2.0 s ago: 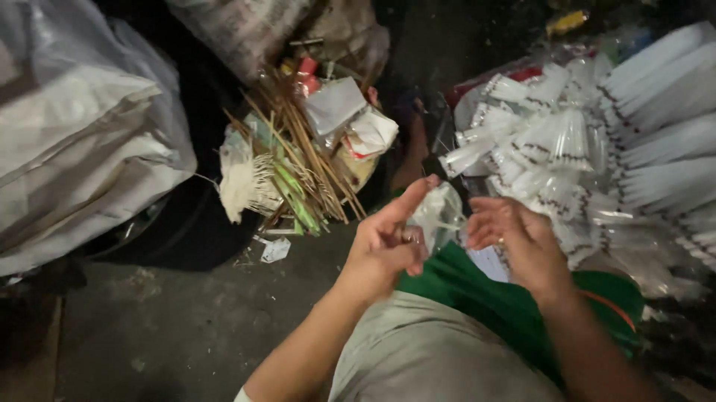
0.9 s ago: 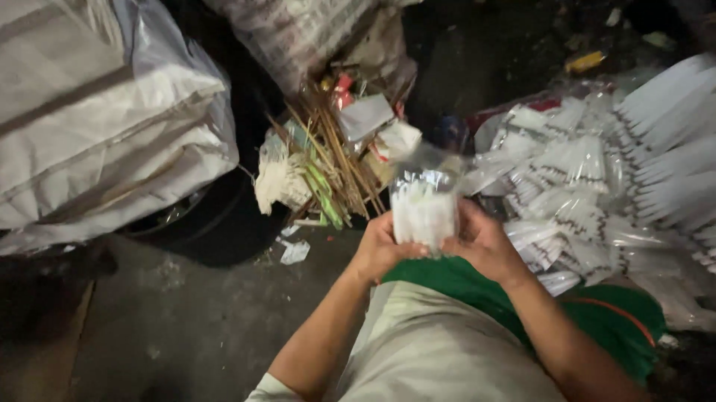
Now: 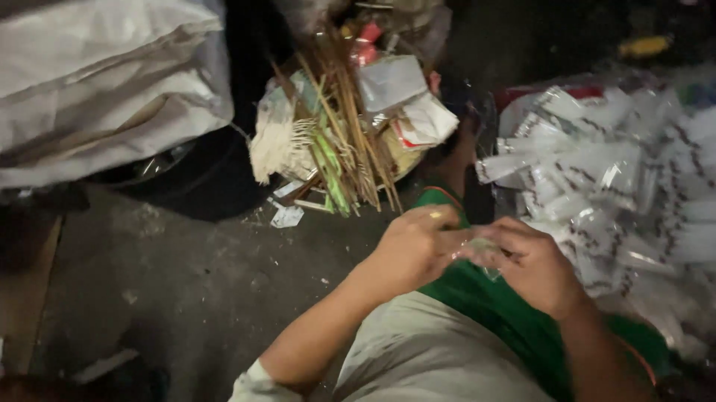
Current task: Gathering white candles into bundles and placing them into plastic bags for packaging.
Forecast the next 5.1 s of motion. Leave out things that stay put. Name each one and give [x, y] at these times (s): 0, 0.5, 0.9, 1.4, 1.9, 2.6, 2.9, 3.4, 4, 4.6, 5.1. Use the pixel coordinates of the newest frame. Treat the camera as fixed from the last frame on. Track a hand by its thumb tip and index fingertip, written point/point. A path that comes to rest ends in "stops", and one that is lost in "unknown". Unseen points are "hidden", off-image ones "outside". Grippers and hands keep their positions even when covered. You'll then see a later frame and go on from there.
bagged bundle of white candles: [479, 252] [436, 233] [434, 241] [430, 258] [427, 256] [432, 256] [428, 246] [437, 240] [445, 248] [416, 254] [443, 265]
short white string: hidden hidden hidden hidden hidden hidden [343, 120] [437, 163] hidden hidden hidden
left hand: [472, 249]/[473, 234] [423, 255]/[434, 279] [410, 287]/[413, 295] [411, 292]/[397, 304] [413, 289]/[395, 305] [418, 293]/[402, 303] [407, 289]/[396, 300] [423, 263]/[424, 272] [430, 278]/[423, 286] [404, 256]/[396, 269] [423, 279]/[423, 284]
right hand: [483, 250]/[474, 236] [436, 279]/[430, 276] [408, 298]/[406, 290] [403, 247]/[405, 236] [361, 161]/[352, 147] [360, 152]/[352, 142] [363, 142]/[355, 132] [459, 178]/[457, 173] [461, 257]/[460, 265] [402, 241]/[397, 229] [422, 246]/[423, 249]

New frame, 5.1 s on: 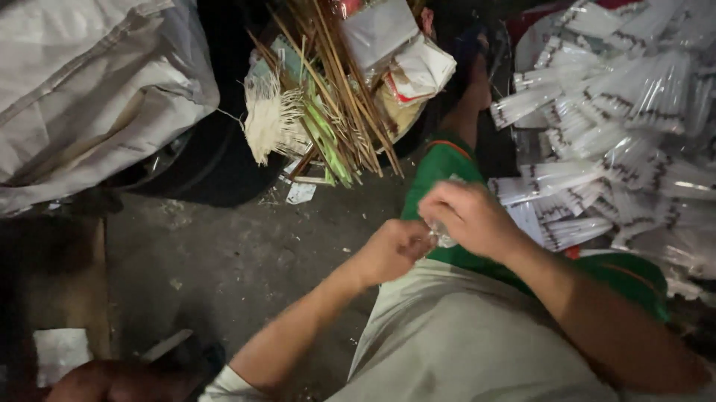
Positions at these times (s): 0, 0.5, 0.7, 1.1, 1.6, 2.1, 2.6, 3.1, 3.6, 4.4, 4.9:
bagged bundle of white candles: [445, 227] [425, 209] [428, 201] [433, 215] [427, 259] [441, 243] [447, 237] [459, 241] [456, 240] [453, 235] [457, 224]
short white string: hidden [409, 238] [414, 233] [436, 223] [426, 237] [438, 214] [462, 184] [464, 201] [460, 202] [458, 195] [464, 202]
left hand: [425, 243]/[426, 249] [407, 219]/[409, 227] [405, 210]/[409, 215] [424, 218]/[424, 226] [414, 246]/[404, 262] [440, 231]/[442, 222] [449, 201]/[443, 198] [466, 214]/[467, 209] [462, 209]/[458, 210] [454, 206]/[454, 202] [462, 215]/[460, 210]
right hand: [419, 210]/[420, 213] [415, 198]/[412, 184] [429, 227]/[421, 224] [442, 216]/[434, 219] [437, 221]/[435, 230] [445, 199]/[445, 206] [470, 204]/[469, 212] [470, 199]/[468, 208] [471, 197]/[461, 207] [464, 219]/[459, 218] [473, 206]/[470, 203]

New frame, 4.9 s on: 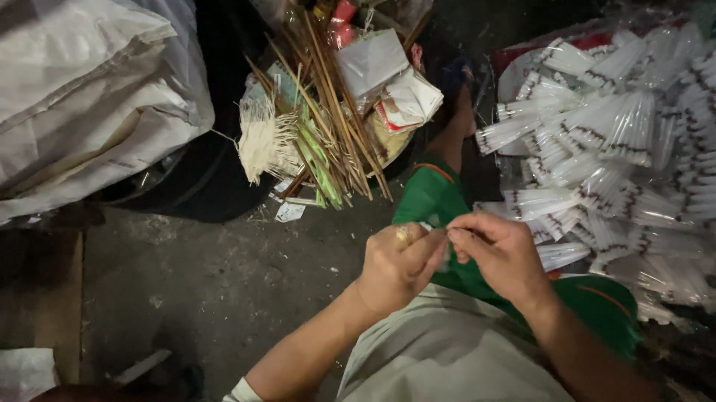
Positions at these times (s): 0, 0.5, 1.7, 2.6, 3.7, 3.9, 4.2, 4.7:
bagged bundle of white candles: [440, 250] [441, 248] [497, 234] hidden hidden hidden hidden hidden
left hand: [444, 243]/[442, 238] [446, 241]/[448, 241] [489, 257]/[480, 241] [430, 241]/[423, 218] [435, 239]/[425, 221] [434, 240]/[424, 224] stops
right hand: [455, 233]/[452, 230] [455, 232]/[448, 242] [494, 255]/[492, 246] outside outside outside outside outside

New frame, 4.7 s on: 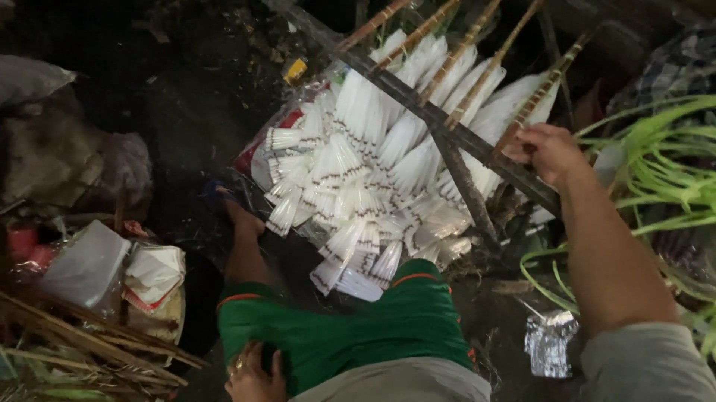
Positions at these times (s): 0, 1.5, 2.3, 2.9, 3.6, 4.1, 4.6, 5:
bunch of white candles with brown bands: hidden hidden hidden [544, 140] outside [261, 399] outside [262, 401]
left hand: [277, 351]/[259, 344] [283, 347]/[267, 337] [283, 350]/[268, 344] [336, 348]/[326, 331] outside/[237, 388] outside outside outside/[271, 391]
right hand: [516, 131]/[520, 132] [506, 177]/[500, 190] [546, 106]/[547, 131] [678, 31]/[631, 84] [290, 380]/[265, 339] [286, 386]/[283, 360] [280, 400]/[276, 378] [272, 398]/[270, 378]

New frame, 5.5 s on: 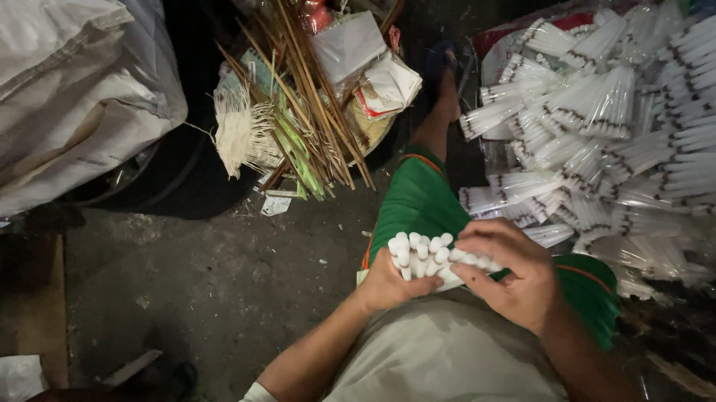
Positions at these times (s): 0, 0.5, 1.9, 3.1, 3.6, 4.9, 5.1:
bunch of white candles with brown bands: [436, 258] [446, 264] [490, 207] [521, 231] [462, 232] [534, 227] [521, 226]
clear plastic bag: hidden hidden hidden [368, 118] [412, 245] [459, 192] [455, 198]
left hand: [440, 282]/[433, 263] [451, 286]/[431, 286] [401, 131]/[393, 126] [346, 114]/[345, 118] [398, 231]/[397, 225] [437, 217]/[443, 199] [460, 243]/[466, 222]
right hand: [454, 263]/[458, 248] [452, 263]/[450, 236] [516, 196]/[464, 181] [553, 217]/[493, 194] [484, 221]/[438, 214] [572, 227]/[512, 187] [558, 216]/[505, 197]

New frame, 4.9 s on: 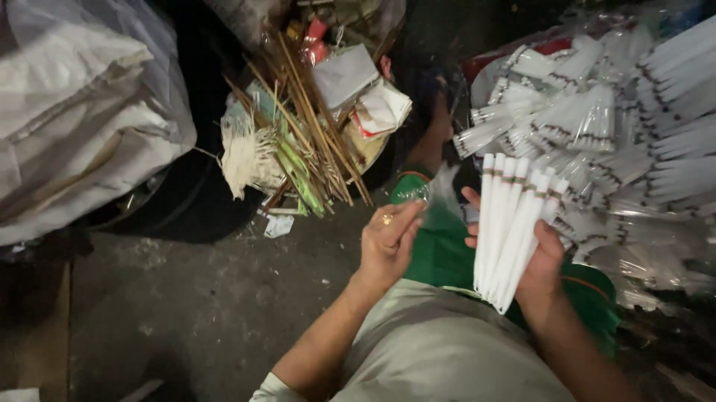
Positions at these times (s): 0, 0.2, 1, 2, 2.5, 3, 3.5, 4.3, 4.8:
bunch of white candles with brown bands: [510, 227] [503, 230] [559, 291] [626, 296] [550, 253] [558, 261] [530, 300] [510, 304] [514, 294]
clear plastic bag: [439, 197] [438, 205] [479, 268] [479, 249] [503, 193] [495, 205] [555, 182] [497, 205] [465, 200]
left hand: [421, 222]/[424, 203] [443, 244]/[446, 224] [474, 225]/[473, 215] [444, 194]/[436, 191] [509, 215]/[508, 213] [454, 205]/[482, 169] [481, 227]/[525, 212] [477, 247]/[519, 226] [485, 238]/[495, 226]
right hand: [544, 224]/[488, 191] [536, 218]/[487, 204] [589, 298]/[540, 257] [654, 315]/[611, 260] [587, 253]/[546, 207] [582, 260]/[522, 226] [563, 288]/[483, 265] [497, 263]/[500, 223] [480, 282]/[475, 249]

